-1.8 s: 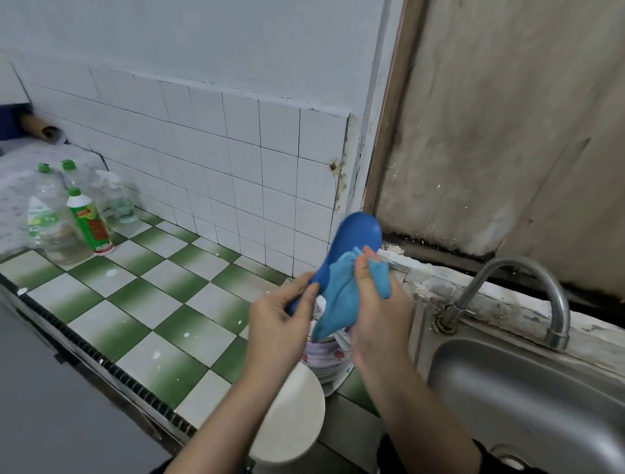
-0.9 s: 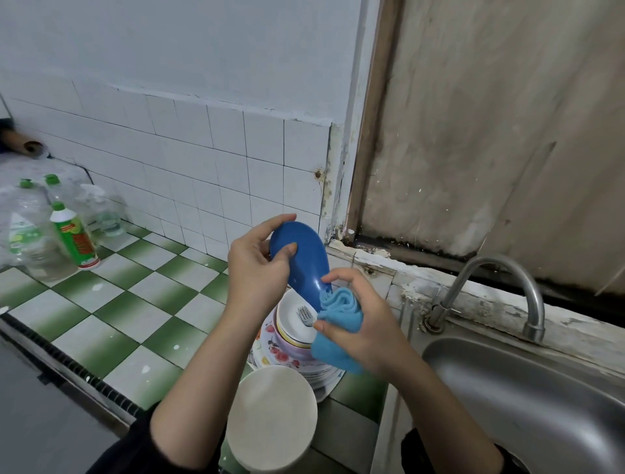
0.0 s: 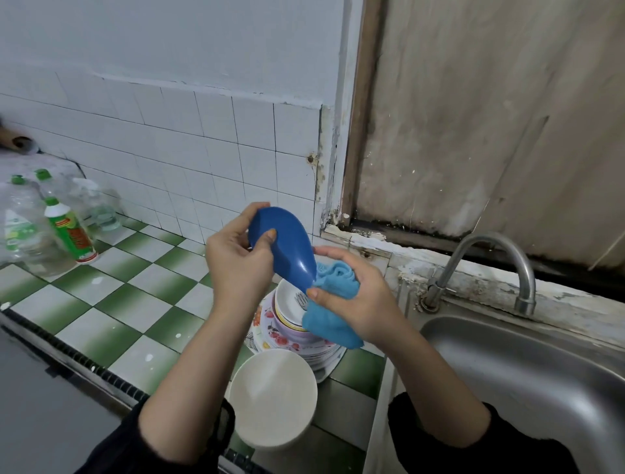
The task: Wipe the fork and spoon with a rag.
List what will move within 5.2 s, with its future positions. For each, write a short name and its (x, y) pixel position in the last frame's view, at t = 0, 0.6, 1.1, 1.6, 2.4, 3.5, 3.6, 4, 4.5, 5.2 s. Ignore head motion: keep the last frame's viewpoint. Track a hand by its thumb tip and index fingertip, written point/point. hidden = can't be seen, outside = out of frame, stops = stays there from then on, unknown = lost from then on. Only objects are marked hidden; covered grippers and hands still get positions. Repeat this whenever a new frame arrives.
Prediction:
blue plastic rice spoon: (298, 269) (291, 288) (276, 271) (374, 271) outside outside outside outside outside outside
light blue rag: (331, 303) (311, 263) (305, 297) (472, 301) outside outside outside outside outside outside
left hand: (267, 231)/(269, 203) (267, 251)/(270, 224) (250, 236)/(248, 211) (377, 224)/(404, 203) outside outside outside outside outside (623, 315)/(610, 299)
right hand: (307, 292)/(315, 249) (288, 240)/(305, 218) (282, 290)/(283, 258) (443, 259)/(456, 237) outside outside outside outside outside outside

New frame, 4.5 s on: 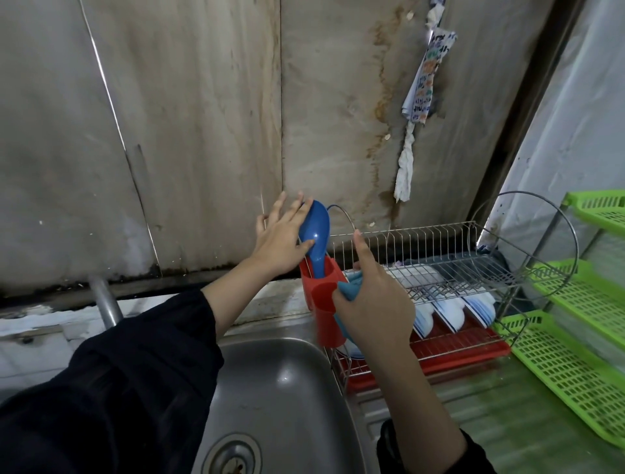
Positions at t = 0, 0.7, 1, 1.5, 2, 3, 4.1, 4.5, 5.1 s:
light blue rag: (347, 295) (200, 372) (43, 441) outside outside outside outside outside outside
left hand: (314, 239)/(308, 194) (145, 328)/(160, 310) outside/(0, 382) outside outside outside outside outside outside
right hand: (333, 282)/(358, 228) (184, 362)/(194, 313) (21, 433)/(36, 382) outside outside outside outside outside outside

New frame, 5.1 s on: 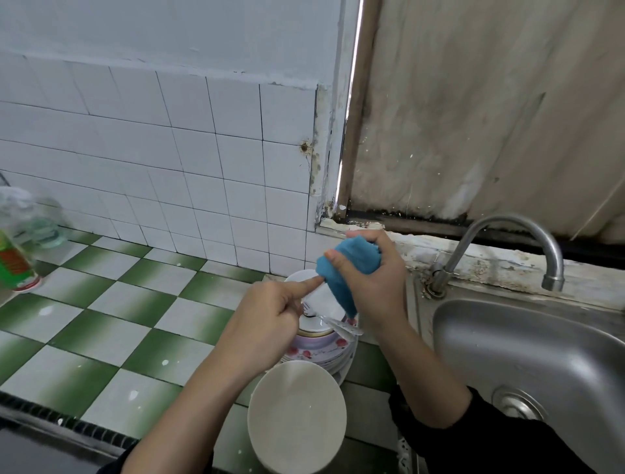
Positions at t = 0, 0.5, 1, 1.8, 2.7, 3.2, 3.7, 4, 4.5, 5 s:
light blue rag: (346, 267) (393, 245) (329, 277) (314, 299) (325, 312) (399, 236) (340, 229) (331, 236) (369, 245) (327, 305)
metal fork: (317, 285) (300, 256) (318, 285) (299, 274) (277, 254) (290, 267) (301, 289) (294, 293) (309, 298) (299, 308)
left hand: (293, 303)/(342, 280) (263, 291)/(291, 257) (283, 280)/(305, 258) (285, 229)/(276, 200) (296, 248)/(263, 219) (295, 262)/(304, 228) (307, 297)/(331, 253) (305, 306)/(327, 263) (316, 307)/(321, 234) (307, 314)/(326, 239)
right hand: (330, 250)/(349, 239) (398, 205)/(414, 218) (321, 241)/(347, 238) (288, 274)/(316, 261) (307, 317)/(315, 301) (381, 194)/(409, 192) (332, 187)/(339, 179) (316, 191)/(322, 187) (368, 197)/(369, 192) (305, 274)/(318, 243)

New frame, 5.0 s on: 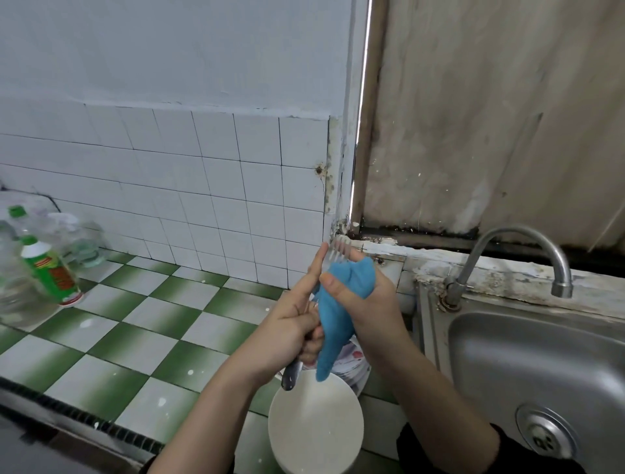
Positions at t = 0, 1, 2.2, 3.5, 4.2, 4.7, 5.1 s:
light blue rag: (340, 305) (350, 298) (410, 317) outside outside outside outside
metal fork: (314, 308) (320, 276) (299, 269) outside outside outside outside
left hand: (322, 314)/(337, 246) (307, 241)/(278, 208) (256, 234)/(252, 231) outside outside outside outside
right hand: (320, 277)/(331, 250) (318, 296)/(340, 222) (377, 305)/(387, 257) outside outside outside outside

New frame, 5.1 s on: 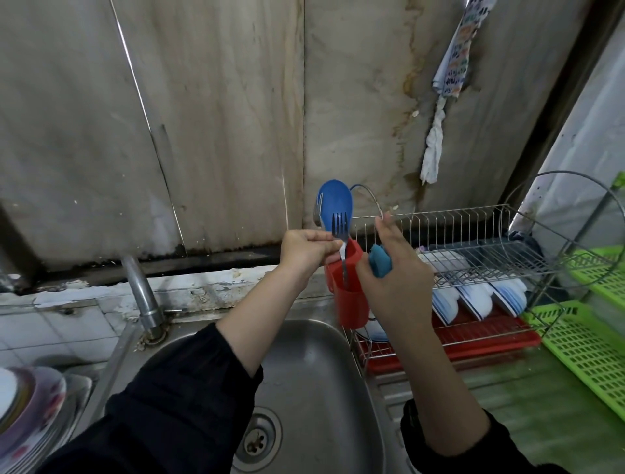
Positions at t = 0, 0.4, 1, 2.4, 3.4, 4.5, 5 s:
light blue rag: (379, 260) (377, 265) (259, 343) outside outside outside outside
left hand: (340, 247)/(337, 243) (321, 251)/(320, 237) (210, 319)/(214, 304) outside outside outside outside
right hand: (360, 253)/(380, 217) (359, 257)/(378, 220) (238, 337)/(246, 293) outside outside outside outside

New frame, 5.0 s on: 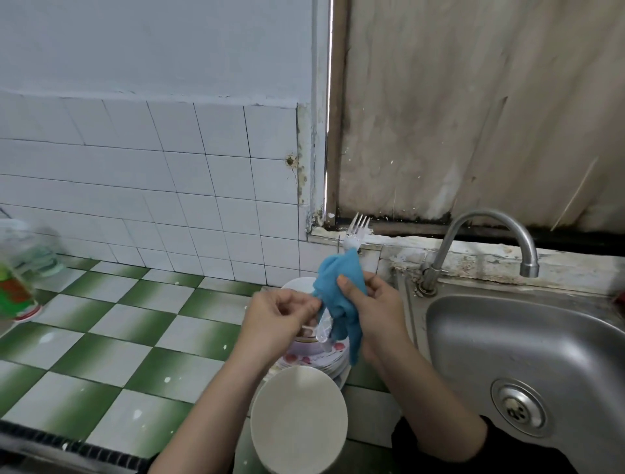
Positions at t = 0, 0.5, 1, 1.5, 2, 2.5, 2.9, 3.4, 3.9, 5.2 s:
light blue rag: (341, 293) (319, 325) (336, 330) (351, 323) (365, 265) (334, 264) (331, 269) (333, 287) (337, 291) (344, 281)
metal fork: (342, 274) (306, 273) (314, 275) (286, 270) (292, 282) (326, 293) (309, 301) (316, 310) (316, 311) (315, 302)
left hand: (314, 304)/(318, 306) (303, 262)/(296, 258) (316, 267)/(315, 269) (274, 260)/(275, 266) (294, 283)/(298, 282) (326, 296)/(330, 293) (314, 304)/(320, 299) (319, 313)/(325, 309) (315, 316)/(321, 318) (318, 302)/(322, 305)
right hand: (336, 279)/(342, 276) (312, 320)/(328, 285) (330, 329)/(347, 288) (350, 302)/(357, 284) (383, 249)/(375, 234) (330, 256)/(337, 252) (324, 267)/(331, 259) (326, 280)/(332, 253) (329, 283)/(332, 258) (329, 282)/(326, 256)

